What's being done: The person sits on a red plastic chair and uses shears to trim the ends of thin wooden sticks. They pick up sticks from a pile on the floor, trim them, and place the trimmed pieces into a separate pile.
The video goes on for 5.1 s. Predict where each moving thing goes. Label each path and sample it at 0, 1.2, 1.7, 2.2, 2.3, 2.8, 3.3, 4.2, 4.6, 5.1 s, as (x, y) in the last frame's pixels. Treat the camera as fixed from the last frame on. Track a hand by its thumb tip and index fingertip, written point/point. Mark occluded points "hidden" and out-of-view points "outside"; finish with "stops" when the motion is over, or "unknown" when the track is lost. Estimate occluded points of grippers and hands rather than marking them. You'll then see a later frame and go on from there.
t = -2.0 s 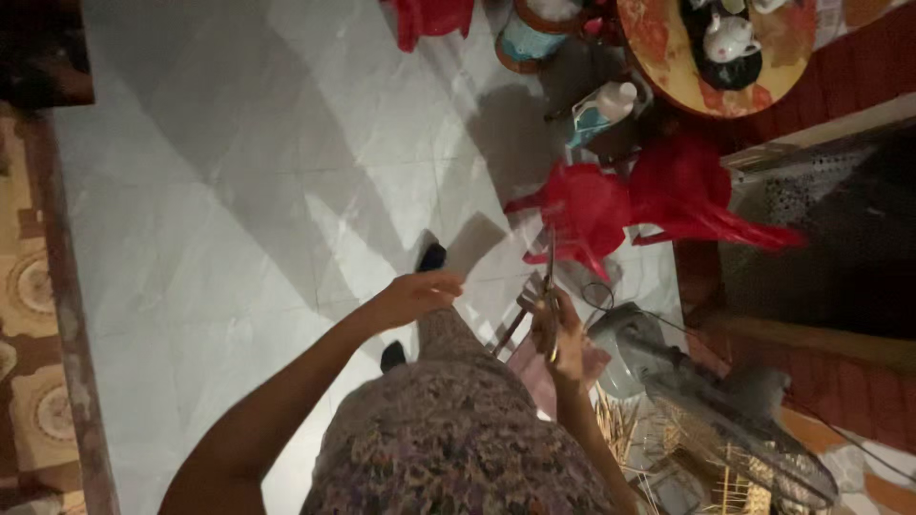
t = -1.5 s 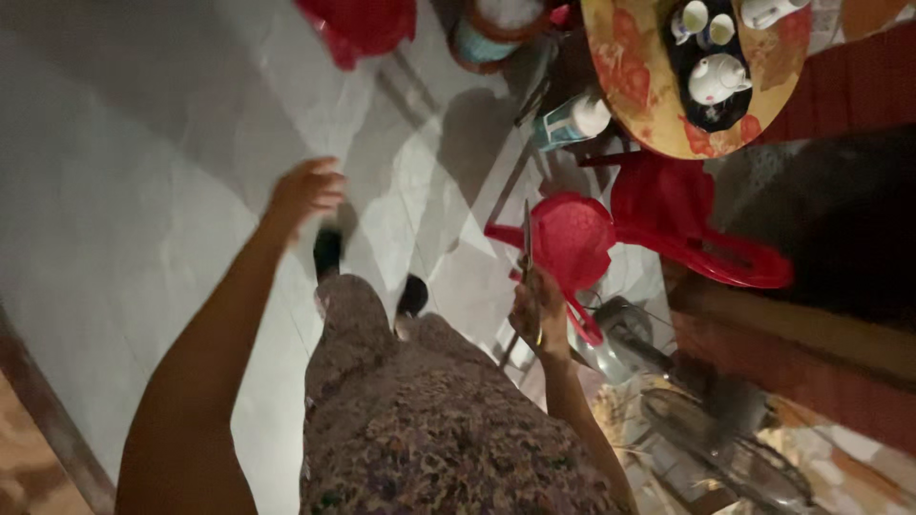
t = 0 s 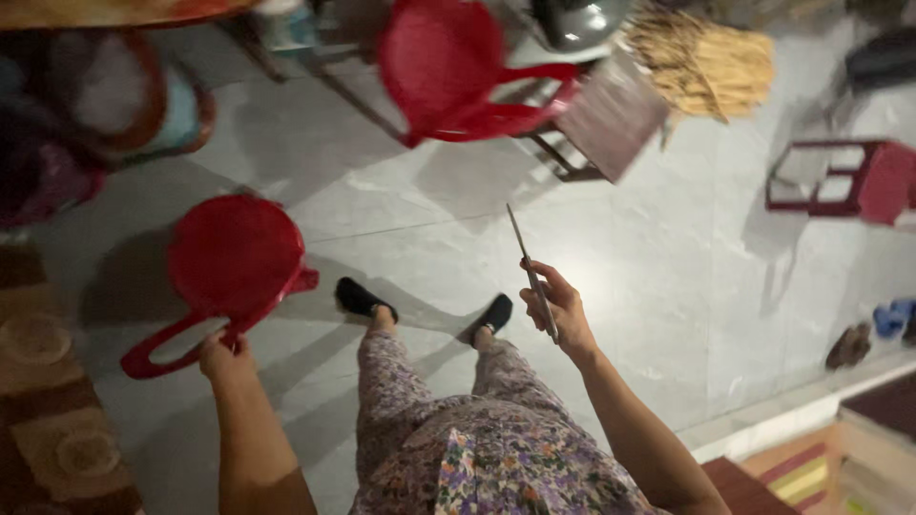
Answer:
large metal shears: (532, 276) outside outside outside outside (914, 49) (845, 63) (823, 60) (861, 64) (909, 78)
small red plastic chair with round seat: (229, 275) (570, 234) (679, 246) (738, 195) (747, 184) (739, 207) (752, 200) (742, 189) (773, 179) (773, 179)
left hand: (211, 318)/(214, 317) (596, 243)/(587, 248) (699, 255)/(674, 268) (731, 231)/(711, 237) (735, 227)/(713, 230) (721, 262)/(703, 266) (694, 241)/(680, 245) (657, 205)/(644, 208) (658, 216)/(643, 214) (662, 149)/(647, 131)
right hand: (524, 295)/(526, 267) outside outside outside outside (912, 59)/(905, 45) (842, 72)/(838, 59) (817, 70)/(819, 56) (852, 74)/(857, 60) (892, 87)/(901, 76)

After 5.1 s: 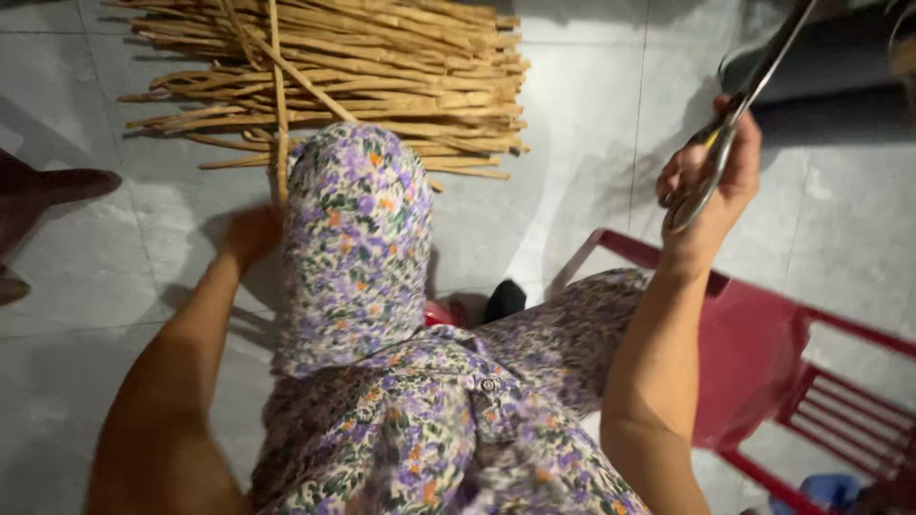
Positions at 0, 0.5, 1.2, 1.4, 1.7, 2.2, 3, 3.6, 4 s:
large metal shears: (733, 117) (736, 197) (681, 142) (721, 140) (719, 145) (670, 182) (596, 191) stops
handful of thin tan sticks: (279, 100) (306, 84) (520, 43) (560, 127) (575, 201) (558, 210) (555, 224) (544, 226) (550, 232)
left hand: (290, 215)/(267, 175) (352, 111)/(323, 54) (490, 82)/(488, 72) (494, 154)/(485, 146) (600, 172)/(597, 157) (590, 137)/(607, 120) (579, 162)/(588, 146) (573, 154)/(575, 143) (584, 162)/(588, 151)
right hand: (687, 140)/(720, 109) (700, 214)/(729, 180) (632, 160)/(668, 131) (650, 154)/(690, 132) (639, 151)/(687, 122) (611, 185)/(662, 151) (538, 219)/(601, 171) (530, 217)/(597, 173) (537, 221)/(594, 177)

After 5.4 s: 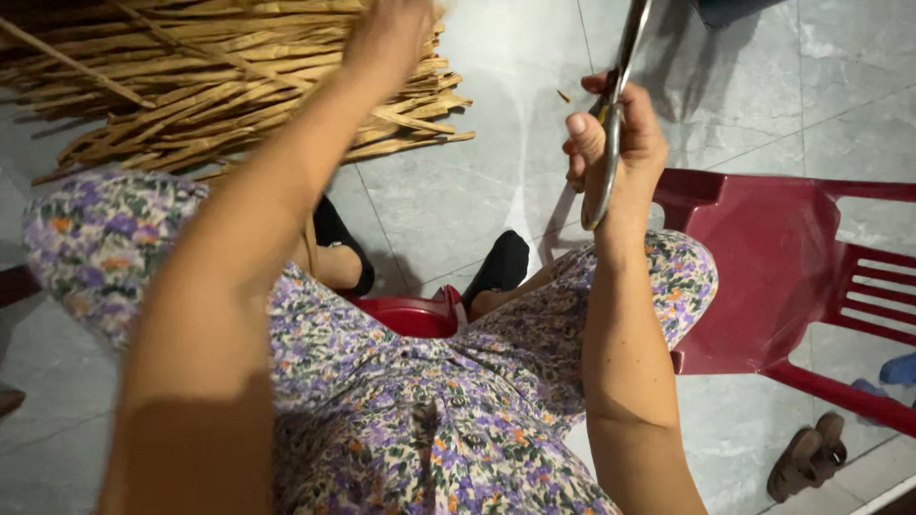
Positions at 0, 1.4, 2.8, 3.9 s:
large metal shears: (615, 93) (687, 65) (610, 97) (519, 83)
handful of thin tan sticks: hidden (476, 164) (472, 159) (441, 147)
left hand: (430, 15)/(427, 9) (526, 138)/(525, 144) (525, 94)/(523, 80) (490, 54)/(487, 47)
right hand: (573, 111)/(588, 88) (593, 107)/(644, 36) (539, 137)/(593, 60) (473, 139)/(505, 74)

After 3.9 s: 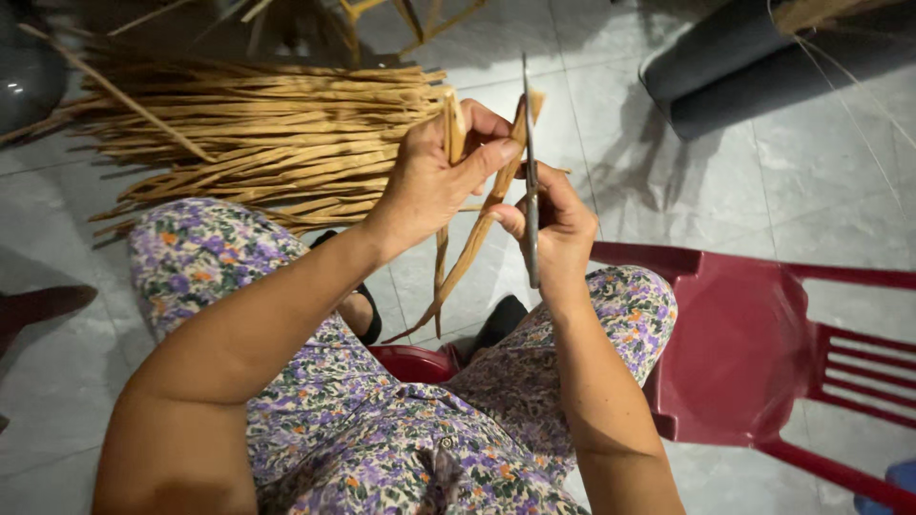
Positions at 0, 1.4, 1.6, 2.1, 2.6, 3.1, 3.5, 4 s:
large metal shears: (530, 172) (478, 76) (514, 88) (608, 170) (611, 162) (614, 154) (599, 168) (614, 157)
handful of thin tan sticks: (465, 215) hidden outside (4, 35) (221, 131) (324, 196) (359, 215) (420, 164)
right hand: (491, 211)/(519, 165) (436, 53)/(441, 46) (483, 63)/(489, 59) (577, 144)/(579, 162) (644, 168)/(621, 181) (605, 162)/(582, 152) (568, 181)/(574, 168) (574, 172)/(596, 151)

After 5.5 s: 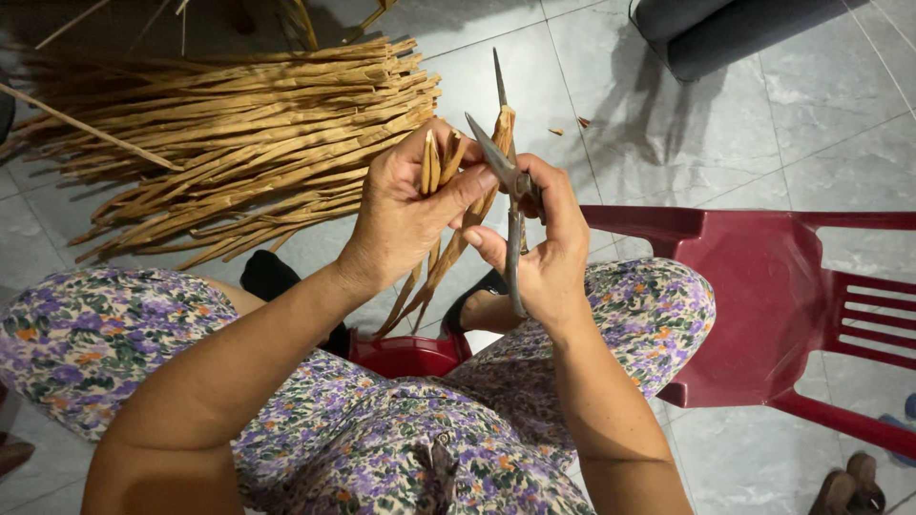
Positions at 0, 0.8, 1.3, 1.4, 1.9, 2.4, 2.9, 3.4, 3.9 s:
large metal shears: (515, 183) (520, 186) (547, 184) (571, 171) (576, 153) (559, 139) (625, 149) (601, 171) (509, 189)
handful of thin tan sticks: (447, 222) (450, 224) (416, 189) (387, 189) (303, 188) (319, 190) (436, 197) (458, 201) (435, 203)
left hand: (488, 175)/(473, 173) (496, 175)/(484, 176) (441, 128)/(434, 123) unknown
right hand: (461, 233)/(516, 162) (473, 233)/(511, 169) (502, 207)/(523, 181) (530, 188)/(541, 169) (539, 171)/(549, 156) (523, 157)/(533, 144) (555, 178)/(600, 130) (514, 207)/(563, 156) (458, 247)/(515, 165)

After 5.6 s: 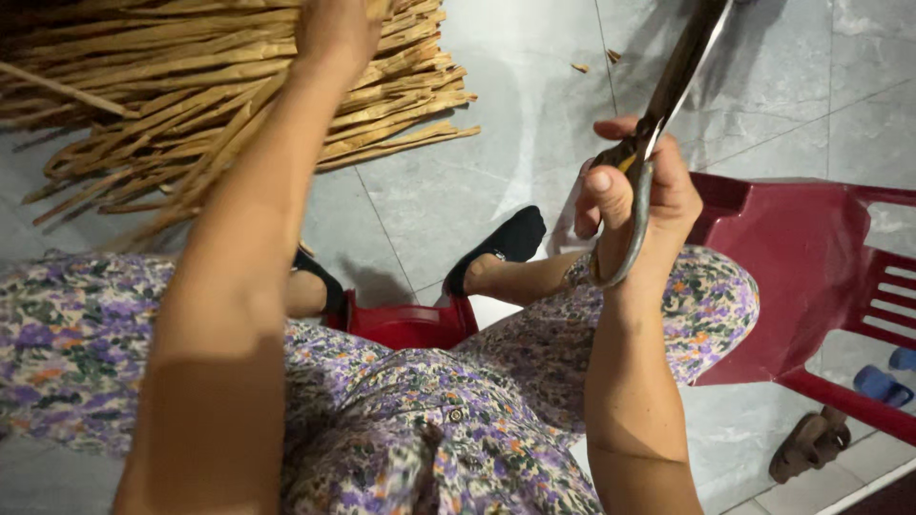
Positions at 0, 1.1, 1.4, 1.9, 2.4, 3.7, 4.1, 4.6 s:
large metal shears: (644, 140) (690, 149) (682, 160) (553, 171) (545, 172) (645, 139) (651, 129) (641, 131)
handful of thin tan sticks: (250, 122) (470, 200) (481, 213) (449, 189) (455, 191) hidden (344, 128) (429, 95)
left hand: (371, 17)/(365, 0) (536, 179)/(538, 166) (540, 207)/(536, 179) (513, 165)/(508, 141) (516, 163)/(507, 151) unknown
right hand: (591, 161)/(606, 130) (586, 191)/(647, 117) (564, 199)/(625, 139) (488, 231)/(555, 145) (486, 229)/(533, 151) (588, 171)/(602, 142) (598, 156)/(610, 129) (572, 159)/(616, 112)

